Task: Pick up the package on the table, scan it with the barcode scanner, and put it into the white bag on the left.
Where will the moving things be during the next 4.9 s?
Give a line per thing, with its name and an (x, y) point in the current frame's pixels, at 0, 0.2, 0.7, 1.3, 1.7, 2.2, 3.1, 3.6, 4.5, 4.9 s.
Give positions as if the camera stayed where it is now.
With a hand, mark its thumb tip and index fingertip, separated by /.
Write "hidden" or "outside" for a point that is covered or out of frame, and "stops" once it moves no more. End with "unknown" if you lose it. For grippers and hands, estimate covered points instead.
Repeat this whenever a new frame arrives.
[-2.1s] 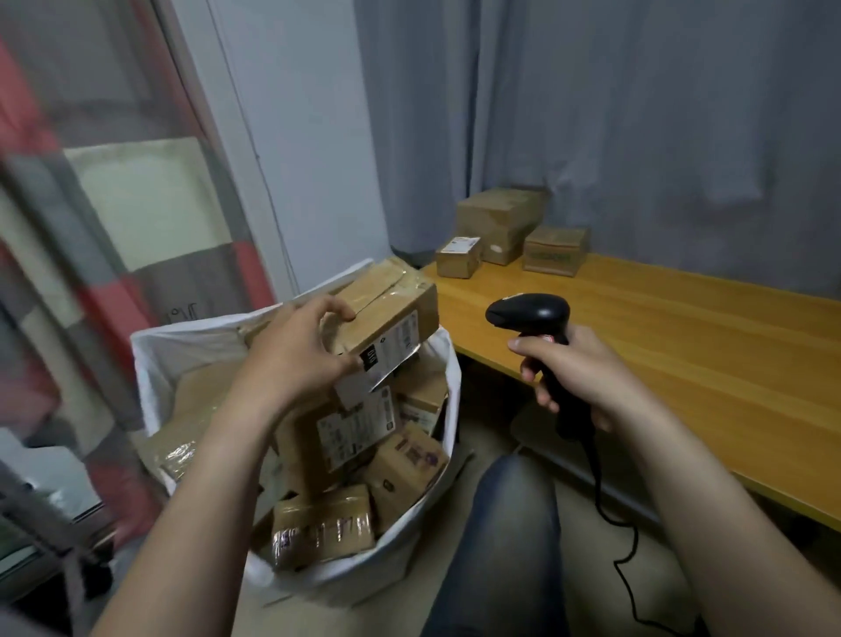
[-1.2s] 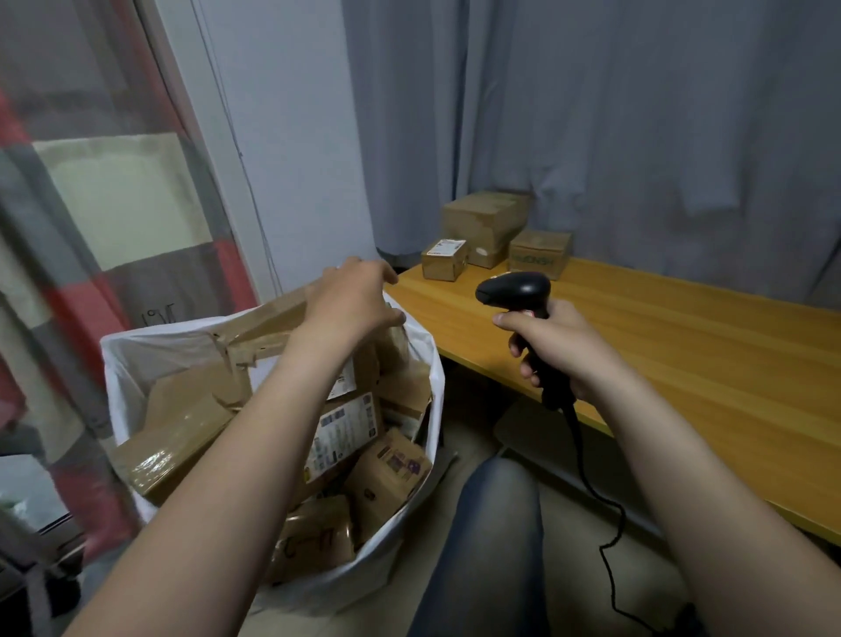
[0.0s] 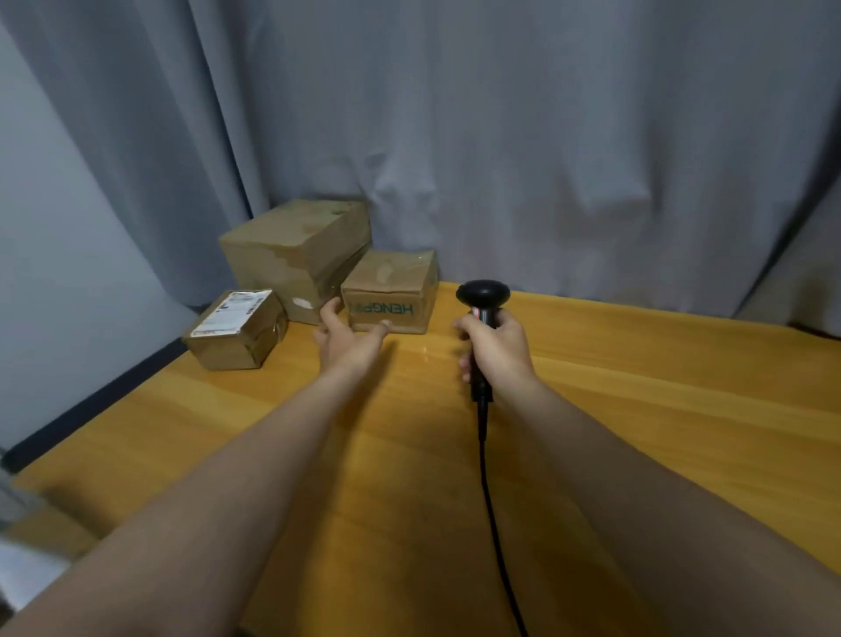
black barcode scanner: (484, 315) (461, 320) (445, 310) (537, 369) (633, 487) hidden hidden hidden hidden hidden
HENGPIN cardboard box: (392, 290) (392, 290) (389, 292) (432, 343) (463, 428) (384, 491) (605, 304) (484, 432) (337, 350) (258, 393)
left hand: (387, 319)/(340, 299) (386, 322)/(335, 301) (370, 326)/(335, 295) (409, 395)/(381, 358) (471, 544)/(392, 417) (313, 604)/(244, 483) unknown
right hand: (459, 321)/(465, 318) (443, 322)/(443, 326) (426, 317)/(418, 311) (501, 372)/(491, 351) (554, 510)/(542, 449) unknown

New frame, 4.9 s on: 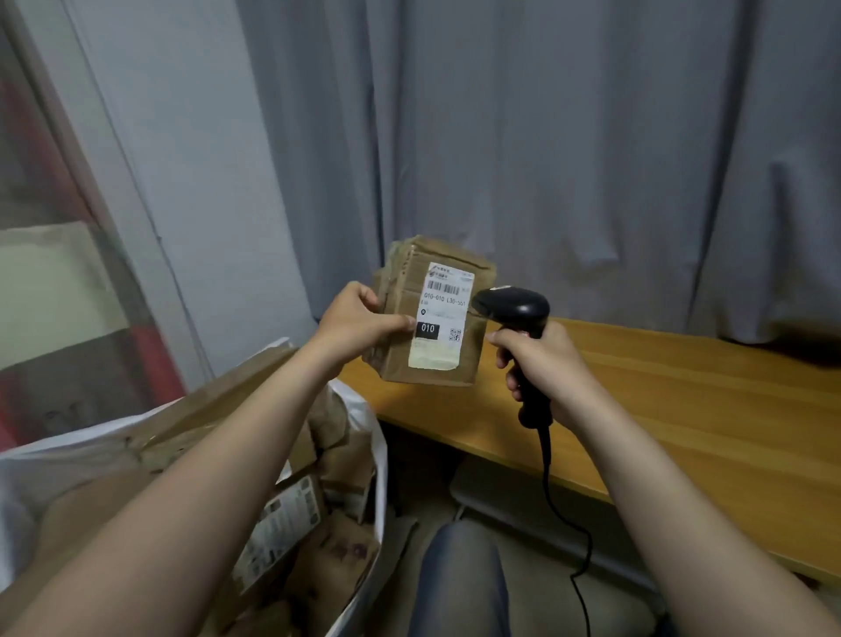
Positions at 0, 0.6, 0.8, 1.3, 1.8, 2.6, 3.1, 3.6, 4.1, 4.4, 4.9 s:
black barcode scanner: (523, 331) (412, 347) (415, 345) (401, 353) (434, 335) (483, 295) (469, 313) (484, 322) (576, 289) (614, 307) (572, 311)
HENGPIN cardboard box: (434, 313) (264, 316) (246, 311) (259, 369) (216, 389) stops
small cardboard box with white label: (377, 324) (377, 324) (377, 324) (377, 324) (377, 324) (383, 322) (388, 321) (441, 339) (518, 296) (542, 308) (480, 293)
left hand: (422, 323)/(375, 306) (232, 333)/(215, 318) (216, 333)/(202, 324) (222, 397)/(198, 365) (277, 352)/(266, 321) (415, 315)/(397, 303) (399, 319)/(374, 312) (451, 338)/(428, 329) (525, 293)/(502, 299) (527, 334)/(509, 302) (492, 328)/(446, 291)
right hand: (489, 336)/(496, 357) (377, 355)/(384, 374) (380, 354)/(387, 371) (369, 360)/(379, 381) (400, 341)/(408, 360) (467, 299)/(472, 299) (455, 317)/(459, 320) (470, 326)/(474, 327) (554, 292)/(555, 288) (582, 309)/(585, 309) (534, 314)/(546, 335)

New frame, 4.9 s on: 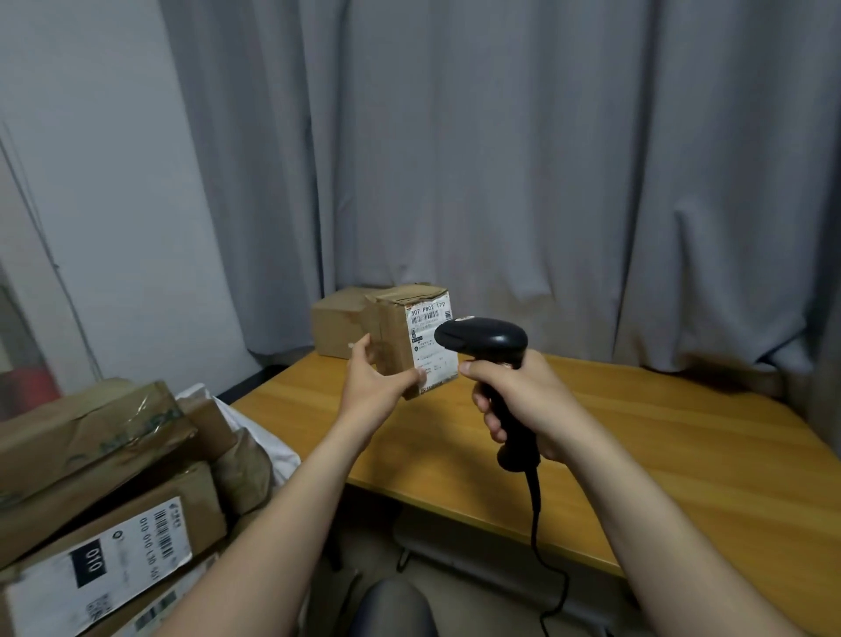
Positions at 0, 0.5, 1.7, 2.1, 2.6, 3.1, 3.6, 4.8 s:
black barcode scanner: (498, 364) (514, 363) (226, 505) (205, 516) (215, 512) (244, 493) (368, 397) (400, 311)
small cardboard box with white label: (410, 339) (415, 343) outside outside outside outside outside hidden
left hand: (423, 375)/(377, 335) (426, 377)/(377, 338) outside outside outside outside (257, 391)/(238, 346) (357, 302)/(326, 293)
right hand: (461, 366)/(472, 389) (475, 364)/(489, 388) (176, 525)/(192, 564) (154, 540)/(170, 576) (165, 536)/(179, 569) (202, 508)/(216, 544) (336, 408)/(344, 418) (389, 312)/(390, 316)

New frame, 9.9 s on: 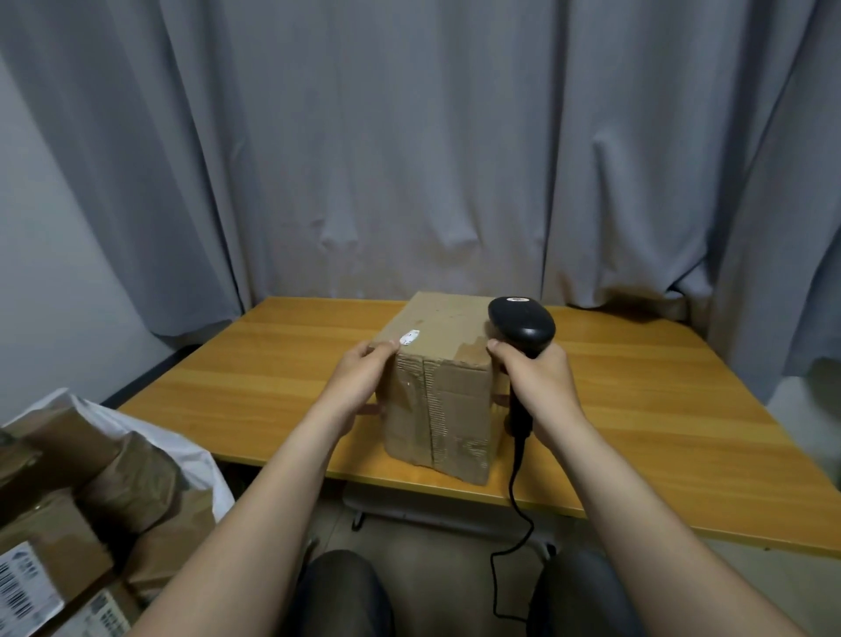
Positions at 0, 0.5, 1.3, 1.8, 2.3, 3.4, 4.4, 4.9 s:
black barcode scanner: (523, 347) (530, 358) (527, 359) (526, 398) (525, 378) (450, 308) (74, 170) outside
large plain cardboard box: (442, 385) (433, 406) (426, 358) (407, 429) (433, 418) (394, 344) outside outside
left hand: (394, 340)/(396, 344) (361, 337)/(381, 367) (376, 366)/(374, 351) (335, 367)/(357, 395) (435, 403)/(407, 339) (366, 315)/(351, 324) outside outside
right hand: (490, 336)/(498, 334) (500, 340)/(509, 345) (495, 348)/(499, 344) (492, 377)/(491, 386) (486, 372)/(493, 367) (423, 304)/(431, 306) outside/(4, 147) outside

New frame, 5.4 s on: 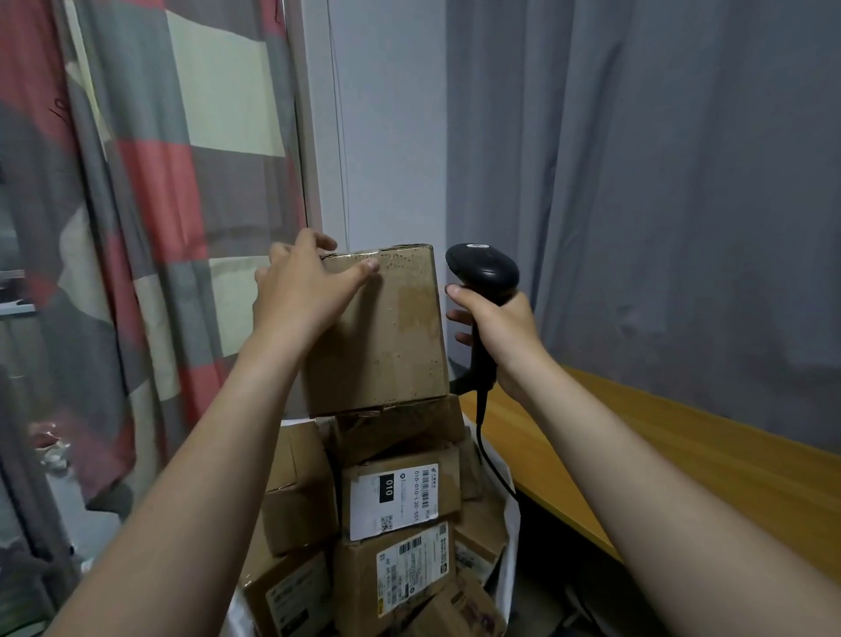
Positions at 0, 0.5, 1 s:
black barcode scanner: (484, 294) (649, 308) outside
left hand: (378, 253)/(334, 244) (572, 265)/(542, 230) (832, 477)/(792, 441)
right hand: (450, 290)/(459, 283) (611, 302)/(613, 319) outside

